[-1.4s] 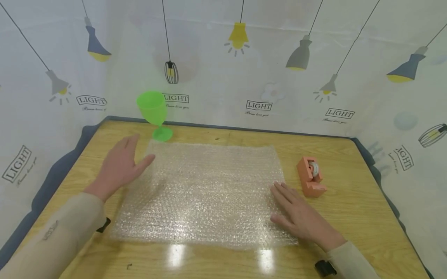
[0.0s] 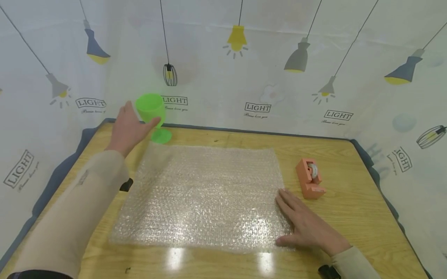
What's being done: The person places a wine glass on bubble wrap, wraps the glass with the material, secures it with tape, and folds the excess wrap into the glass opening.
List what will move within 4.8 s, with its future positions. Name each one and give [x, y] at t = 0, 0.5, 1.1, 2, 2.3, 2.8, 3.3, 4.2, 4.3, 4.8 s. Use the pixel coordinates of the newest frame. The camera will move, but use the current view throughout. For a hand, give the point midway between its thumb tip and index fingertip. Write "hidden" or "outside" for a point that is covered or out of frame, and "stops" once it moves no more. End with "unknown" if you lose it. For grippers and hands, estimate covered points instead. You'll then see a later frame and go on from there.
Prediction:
green plastic wine glass: [155, 116] [156, 118] [157, 117] [159, 122] [161, 129] [165, 139] [164, 146] [171, 151] [173, 152] [184, 157]
left hand: [149, 110] [153, 106] [154, 103] [155, 107] [158, 113] [162, 123] [162, 131] [169, 137] [171, 139] [181, 145]

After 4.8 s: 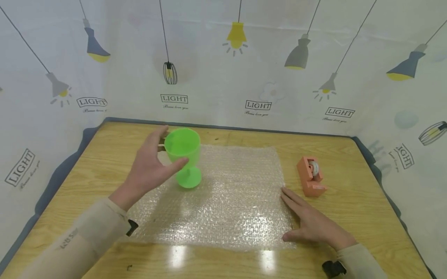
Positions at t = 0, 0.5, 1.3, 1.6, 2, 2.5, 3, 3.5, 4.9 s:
green plastic wine glass: [184, 156] [196, 161] [217, 172] [226, 176] [238, 183] [250, 188] [260, 192] [266, 196] [265, 196]
left hand: [181, 144] [193, 149] [215, 156] [225, 159] [236, 162] [248, 163] [256, 161] [259, 161] [255, 166]

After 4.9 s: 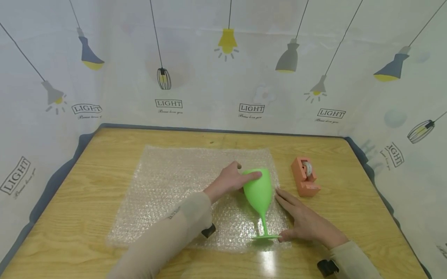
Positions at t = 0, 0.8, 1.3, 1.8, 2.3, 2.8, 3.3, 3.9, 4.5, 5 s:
green plastic wine glass: [260, 198] [262, 198] [264, 198] [264, 198] [264, 198] [260, 197] [257, 197] [253, 197] [247, 198] [243, 198]
left hand: [249, 168] [254, 167] [258, 168] [260, 170] [259, 167] [258, 165] [262, 168] [256, 173] [248, 174] [243, 175]
right hand: [274, 212] [274, 212] [281, 192] [279, 188] [269, 190] [263, 192] [258, 193] [254, 193] [257, 187] [252, 193]

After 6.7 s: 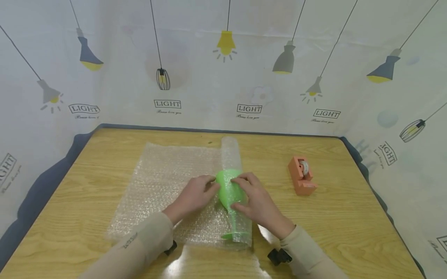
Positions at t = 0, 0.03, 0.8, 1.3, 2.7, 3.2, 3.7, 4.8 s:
green plastic wine glass: [231, 196] [231, 196] [230, 195] [226, 195] [221, 196] [219, 196] [218, 195] [208, 195]
clear bubble wrap sheet: [197, 195] [197, 195] [196, 195] [195, 195] [192, 194] [192, 194] [191, 194] [187, 195]
left hand: [220, 180] [220, 180] [224, 181] [223, 181] [215, 177] [212, 180] [209, 181] [204, 181]
right hand: [231, 191] [232, 190] [232, 186] [226, 186] [229, 178] [228, 178] [226, 179] [219, 182]

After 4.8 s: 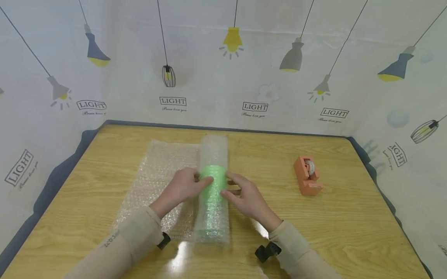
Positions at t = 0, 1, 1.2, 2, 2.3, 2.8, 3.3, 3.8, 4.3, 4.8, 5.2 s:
green plastic wine glass: [212, 193] [207, 192] [208, 192] [207, 192] [206, 192] [212, 194] [210, 194] [208, 194] [206, 194] [204, 194] [202, 194]
left hand: [208, 179] [205, 179] [206, 178] [202, 178] [203, 179] [207, 182] [202, 183] [205, 182] [203, 181] [200, 178] [198, 172]

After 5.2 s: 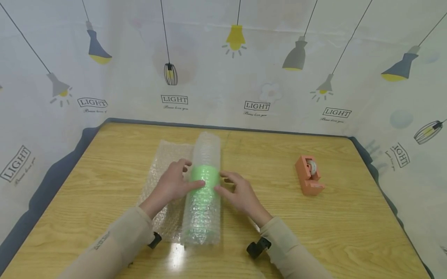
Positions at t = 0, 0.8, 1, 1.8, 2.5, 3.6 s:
green plastic wine glass: [203, 193] [197, 192] [196, 192] [205, 194] [216, 192] [218, 191]
clear bubble wrap sheet: [191, 192] [187, 192] [187, 192] [195, 193] [207, 192] [210, 191]
left hand: [200, 171] [189, 176] [188, 176] [196, 178] [206, 177] [208, 173]
right hand: [218, 178] [212, 180] [211, 180] [220, 179] [228, 174] [225, 175]

